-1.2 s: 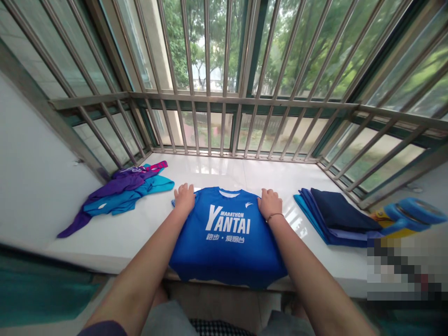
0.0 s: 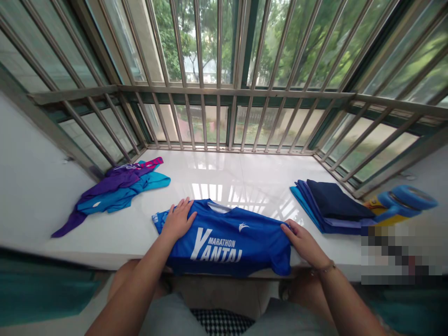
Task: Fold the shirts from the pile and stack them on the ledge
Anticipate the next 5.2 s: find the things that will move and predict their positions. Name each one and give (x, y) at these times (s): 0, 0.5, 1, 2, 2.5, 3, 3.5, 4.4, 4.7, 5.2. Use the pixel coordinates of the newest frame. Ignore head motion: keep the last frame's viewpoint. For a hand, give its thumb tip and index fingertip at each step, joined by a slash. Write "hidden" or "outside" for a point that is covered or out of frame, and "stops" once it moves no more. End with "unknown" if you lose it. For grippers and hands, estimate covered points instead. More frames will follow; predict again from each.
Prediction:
blue Yantai marathon T-shirt: (223, 245) (224, 243) (229, 213) (231, 224) (230, 224) (228, 226) (224, 227) (232, 230) (232, 228) (228, 229)
left hand: (194, 212)/(192, 201) (183, 205)/(181, 207) (195, 164)/(192, 153) (186, 198)/(183, 202) (186, 197)/(183, 200) (173, 202)/(172, 206) (190, 199)/(187, 197) unknown
right hand: (279, 224)/(283, 233) (277, 211)/(278, 214) (272, 164)/(276, 162) (251, 234)/(252, 222) (250, 234)/(252, 221) (247, 242)/(248, 225) (258, 243)/(257, 234) (287, 212)/(292, 219) (284, 207)/(285, 211) (252, 222)/(252, 217)

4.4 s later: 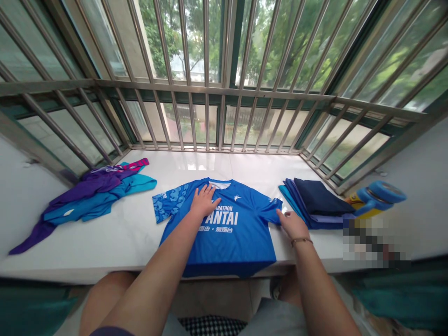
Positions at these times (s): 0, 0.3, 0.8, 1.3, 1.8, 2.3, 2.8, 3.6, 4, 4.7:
right hand: (276, 210)/(281, 217) (274, 205)/(275, 210) (242, 222)/(242, 217) (256, 222)/(259, 222) (265, 220)/(266, 221) (264, 221)/(265, 224) (266, 222)/(265, 223) (268, 223)/(266, 222) (268, 222)/(267, 221) (260, 220)/(260, 219)

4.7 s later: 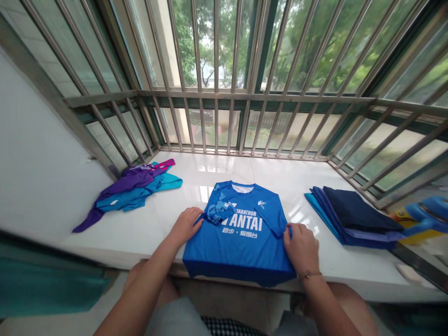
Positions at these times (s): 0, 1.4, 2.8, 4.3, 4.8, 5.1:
blue Yantai marathon T-shirt: (239, 233) (232, 232) (235, 231) (241, 223) (242, 234) (242, 235)
left hand: (202, 218)/(205, 213) (200, 213)/(202, 216) (197, 209)/(196, 213) (215, 168)/(209, 170) (199, 220)/(199, 221) (204, 208)/(202, 204)
right hand: (286, 227)/(286, 225) (219, 197)/(221, 195) (226, 186)/(225, 184) (281, 176)/(281, 177) (298, 227)/(296, 228) (283, 220)/(286, 221)

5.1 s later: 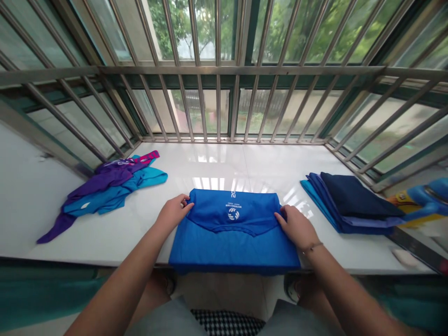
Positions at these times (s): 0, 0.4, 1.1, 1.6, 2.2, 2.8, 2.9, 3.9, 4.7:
blue Yantai marathon T-shirt: (234, 231) (235, 230) (238, 221) (238, 232) stops
left hand: (191, 204)/(189, 201) (195, 195)/(193, 188) (201, 169)/(199, 169) (189, 229)/(198, 226) (183, 227)/(193, 221) (204, 207)/(205, 194) (199, 199)/(199, 189) (192, 205)/(189, 204) (192, 210)/(188, 208)
right hand: (277, 211)/(280, 213) (278, 200)/(278, 199) (272, 170)/(271, 169) (287, 233)/(282, 230) (289, 238)/(280, 236) (281, 210)/(283, 200) (288, 205)/(291, 196) (287, 210)/(288, 216) (285, 213)/(290, 223)

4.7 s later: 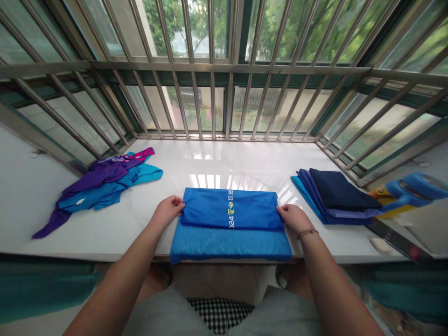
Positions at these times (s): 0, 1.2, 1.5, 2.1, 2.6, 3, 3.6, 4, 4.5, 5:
blue Yantai marathon T-shirt: (231, 224) (234, 201) (234, 208) (234, 209) (233, 209) (242, 212) (234, 213) (233, 214) (226, 227) (250, 234)
left hand: (187, 205)/(183, 203) (189, 184)/(189, 184) (185, 218)/(189, 217) (216, 205)/(218, 197) (193, 199)/(190, 189) (178, 194)/(183, 195) (186, 195)/(186, 198) stops
right hand: (276, 207)/(280, 217) (286, 186)/(283, 185) (284, 226)/(280, 224) (247, 206)/(247, 194) (273, 205)/(281, 199) (290, 214)/(293, 218) (231, 207)/(226, 199) (204, 234)/(205, 218) (201, 262)/(198, 245) (266, 212)/(265, 210)

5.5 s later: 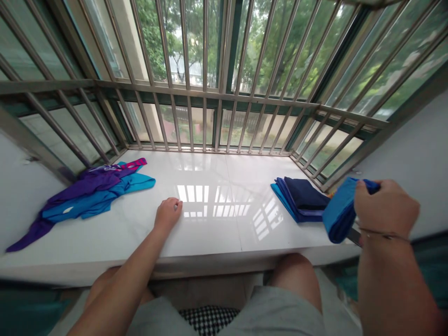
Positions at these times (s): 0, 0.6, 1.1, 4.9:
blue Yantai marathon T-shirt: (343, 209) (301, 191) stops
purple T-shirt with pink striped sleeve: (87, 185) (87, 185) (87, 185) (204, 235)
left hand: (180, 202)/(180, 206) (180, 202)/(180, 207) (180, 202)/(180, 207) (209, 250)/(203, 235)
right hand: (357, 183)/(368, 184) (292, 164)/(293, 164) (244, 232)/(246, 222) (274, 221)/(267, 219)

